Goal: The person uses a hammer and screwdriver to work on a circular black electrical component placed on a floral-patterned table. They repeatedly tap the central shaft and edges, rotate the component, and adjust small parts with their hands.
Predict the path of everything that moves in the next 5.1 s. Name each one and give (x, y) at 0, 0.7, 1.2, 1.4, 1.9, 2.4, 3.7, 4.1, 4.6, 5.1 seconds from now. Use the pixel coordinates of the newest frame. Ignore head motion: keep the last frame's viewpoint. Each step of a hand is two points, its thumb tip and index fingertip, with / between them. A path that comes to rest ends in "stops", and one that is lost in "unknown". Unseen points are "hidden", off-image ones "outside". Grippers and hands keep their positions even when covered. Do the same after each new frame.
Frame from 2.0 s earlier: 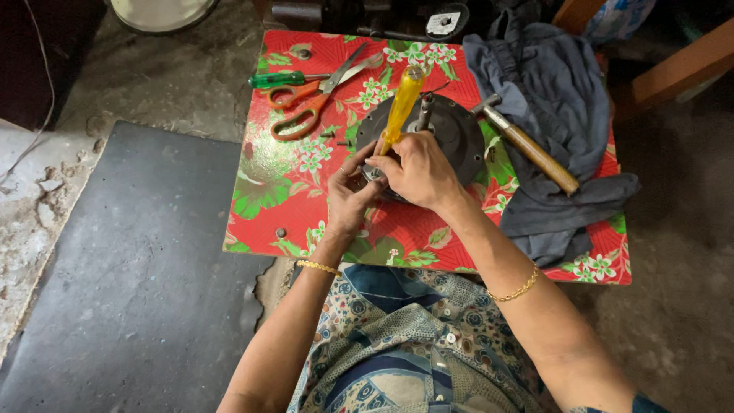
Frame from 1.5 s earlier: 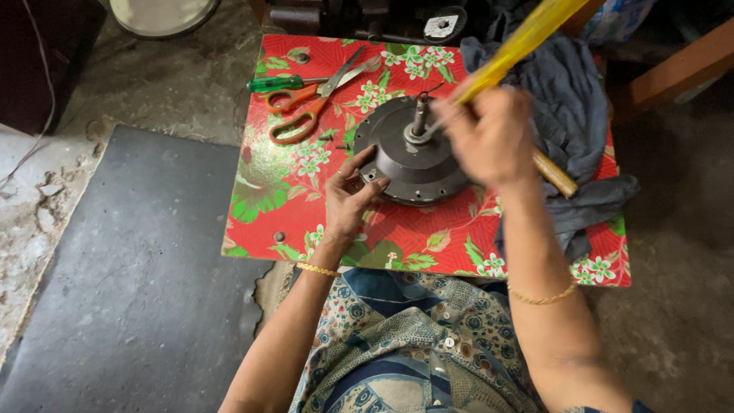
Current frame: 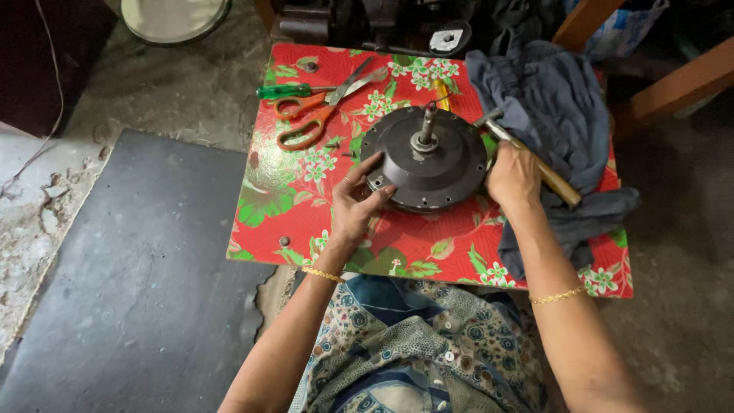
right hand: (504, 153)/(503, 152) (374, 175)/(370, 170) (371, 171)/(375, 166) (377, 174)/(377, 169) (371, 178)/(377, 168) (371, 179)/(374, 169) (369, 178)/(375, 173) (375, 176)/(375, 171) (373, 180)/(385, 172) (369, 179)/(377, 168)

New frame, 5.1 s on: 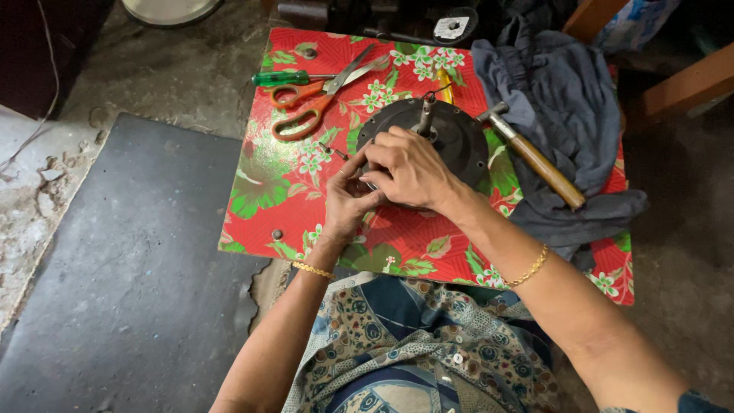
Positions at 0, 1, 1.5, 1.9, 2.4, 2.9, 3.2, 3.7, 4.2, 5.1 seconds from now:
left hand: (386, 191)/(371, 146) (385, 197)/(377, 143) (392, 195)/(376, 143) (391, 196)/(376, 145) (393, 199)/(374, 142) (400, 209)/(357, 132) (404, 212)/(361, 131) (396, 204)/(360, 132) (395, 211)/(367, 130) (431, 197)/(359, 148)
right hand: (368, 177)/(376, 166) (368, 180)/(385, 166) (378, 174)/(379, 170) (375, 178)/(388, 171) (373, 181)/(387, 172) (376, 183)/(388, 175) (372, 182)/(389, 175) (369, 181)/(380, 179) (374, 193)/(393, 174) (481, 131)/(485, 126)

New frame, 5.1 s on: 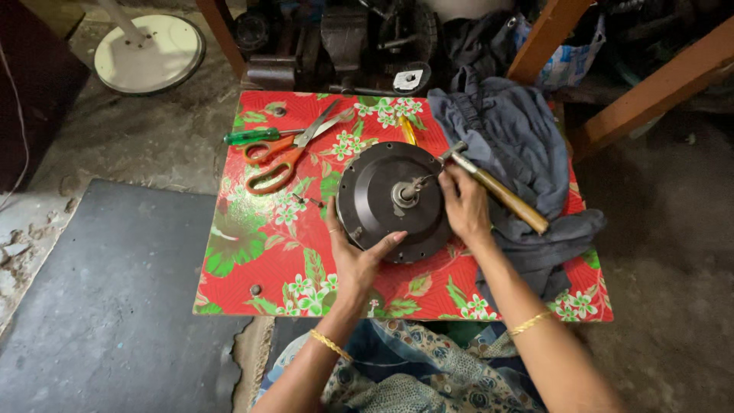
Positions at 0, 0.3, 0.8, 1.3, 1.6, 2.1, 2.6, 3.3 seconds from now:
yellow-handled screwdriver: (408, 131) (408, 131) (413, 120) (427, 126) (477, 106) (473, 163) stops
round black fan motor: (393, 202) (386, 183) (392, 180) (385, 182) (390, 185) (389, 185) (396, 180) (388, 192)
green-handled screwdriver: (262, 135) (262, 135) (262, 135) (262, 135) (262, 135) (262, 135) (249, 136) (315, 38)
left hand: (403, 236)/(332, 196) (374, 208)/(330, 156) (369, 195)/(340, 142) (360, 195)/(335, 150) (362, 199)/(338, 150) (362, 198)/(339, 150) (355, 194)/(340, 164) (364, 194)/(348, 157)
right hand: (442, 171)/(445, 166) (444, 172)/(441, 174) (421, 127)/(435, 132) (420, 118)/(428, 120) (461, 66)/(471, 70) (454, 134)/(477, 121) (261, 142)/(259, 120) (336, 88)/(348, 72)

